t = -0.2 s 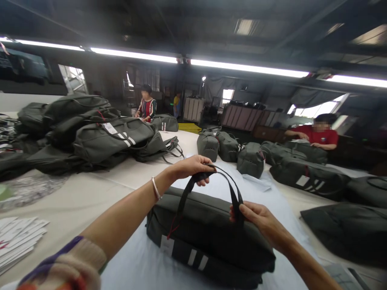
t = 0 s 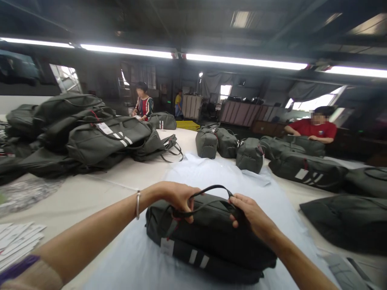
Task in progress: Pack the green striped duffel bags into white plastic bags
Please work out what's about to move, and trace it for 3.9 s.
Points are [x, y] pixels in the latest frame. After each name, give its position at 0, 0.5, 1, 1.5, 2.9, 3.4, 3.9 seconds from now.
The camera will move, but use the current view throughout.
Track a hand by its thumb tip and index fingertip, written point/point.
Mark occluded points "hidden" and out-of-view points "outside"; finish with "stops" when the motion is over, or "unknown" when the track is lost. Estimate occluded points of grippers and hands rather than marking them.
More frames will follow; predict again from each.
green duffel bag with white stripes: [209, 240] [208, 230] [208, 223] [198, 220] [201, 238] outside outside
right hand: [231, 198]/[231, 206] [229, 198]/[223, 190] [226, 192]/[226, 199] unknown

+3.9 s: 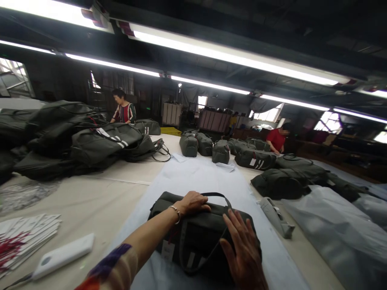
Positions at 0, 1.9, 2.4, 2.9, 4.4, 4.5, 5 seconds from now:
green duffel bag with white stripes: [203, 235] [174, 199] [174, 199] [174, 199] [206, 245] [208, 243] [210, 249]
translucent white plastic bag: [203, 185] [200, 177] [205, 180] [187, 219] [200, 269] [203, 277] outside
right hand: [224, 244]/[225, 224] [219, 162]/[220, 162] [232, 187]/[227, 189] [233, 244]/[227, 246] [298, 266]/[304, 269] [294, 265]/[300, 263] outside

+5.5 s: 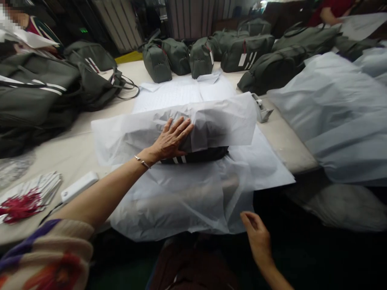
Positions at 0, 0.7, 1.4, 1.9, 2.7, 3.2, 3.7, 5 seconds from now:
green duffel bag with white stripes: [190, 149] [189, 148] [186, 149] [183, 152] hidden hidden hidden hidden
translucent white plastic bag: [178, 173] [176, 177] [172, 180] [171, 180] [148, 152] [147, 157] [138, 146] [158, 143]
left hand: [185, 151]/[192, 125] [185, 151]/[192, 126] [184, 151]/[191, 126] [184, 153]/[190, 128] [165, 151]/[175, 140] [101, 213]/[111, 202] [42, 182]/[55, 183] [180, 108]/[178, 110]
right hand: [239, 215]/[240, 215] [227, 221]/[227, 219] [232, 246]/[233, 239] unknown

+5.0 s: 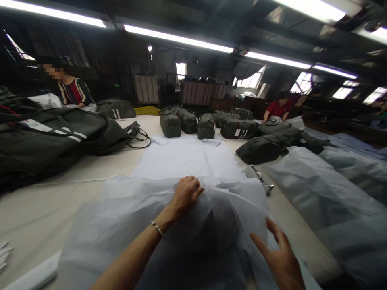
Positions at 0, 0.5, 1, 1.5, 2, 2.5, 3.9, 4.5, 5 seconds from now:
translucent white plastic bag: [175, 230] [181, 229] [183, 223] [178, 231] [184, 225] [185, 222] [206, 194] [208, 209] [196, 223]
left hand: [202, 188]/[199, 189] [201, 189]/[199, 190] [211, 201]/[208, 183] [215, 198]/[212, 199] [206, 188]/[208, 189] [208, 184]/[207, 187] [206, 187]/[201, 192] [212, 186]/[209, 189] [214, 189]/[211, 191]
right hand: [257, 231]/[269, 221] [291, 246]/[280, 212] [243, 243]/[249, 224] [256, 231]/[256, 214] [260, 217]/[257, 216] [258, 186]/[257, 191] unknown

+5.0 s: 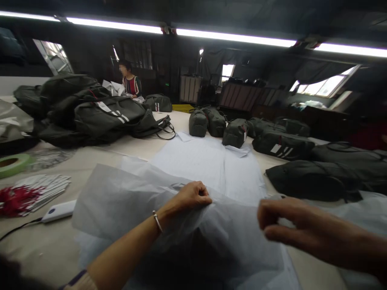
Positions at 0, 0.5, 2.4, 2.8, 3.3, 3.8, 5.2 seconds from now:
translucent white plastic bag: [175, 226] [157, 215] [115, 215] [126, 209] [120, 200] [119, 202] [128, 200]
left hand: [209, 200]/[206, 200] [209, 200]/[205, 201] [97, 182]/[105, 186] [101, 183]/[101, 188] [106, 167]/[115, 173] [104, 175]/[107, 180] [89, 183]/[96, 190]
right hand: [277, 224]/[281, 232] [208, 210]/[211, 205] [120, 196]/[126, 197] [134, 170]/[143, 174] [140, 169]/[147, 174] [145, 176]/[149, 181] [150, 188]/[157, 188]

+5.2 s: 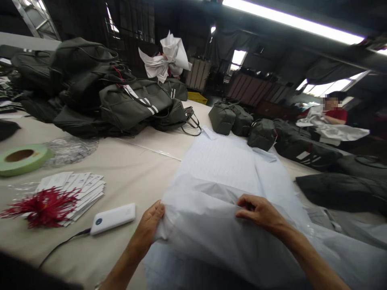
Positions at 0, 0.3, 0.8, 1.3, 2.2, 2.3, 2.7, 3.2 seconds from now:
translucent white plastic bag: [221, 230] [213, 236] [224, 239] [254, 250] [239, 246] [238, 245] [239, 242] [236, 236]
left hand: [165, 204]/[167, 210] [166, 200]/[165, 197] [240, 236]/[237, 210] [229, 210]/[232, 199] [247, 286]/[249, 282] [245, 276]/[246, 274] [242, 224]/[230, 222] [227, 199]/[224, 200]
right hand: [236, 211]/[238, 210] [234, 206]/[238, 208] [234, 204]/[237, 206] [263, 211]/[259, 210] [233, 245]/[232, 236] [231, 241]/[232, 238] [227, 227]/[223, 230] unknown

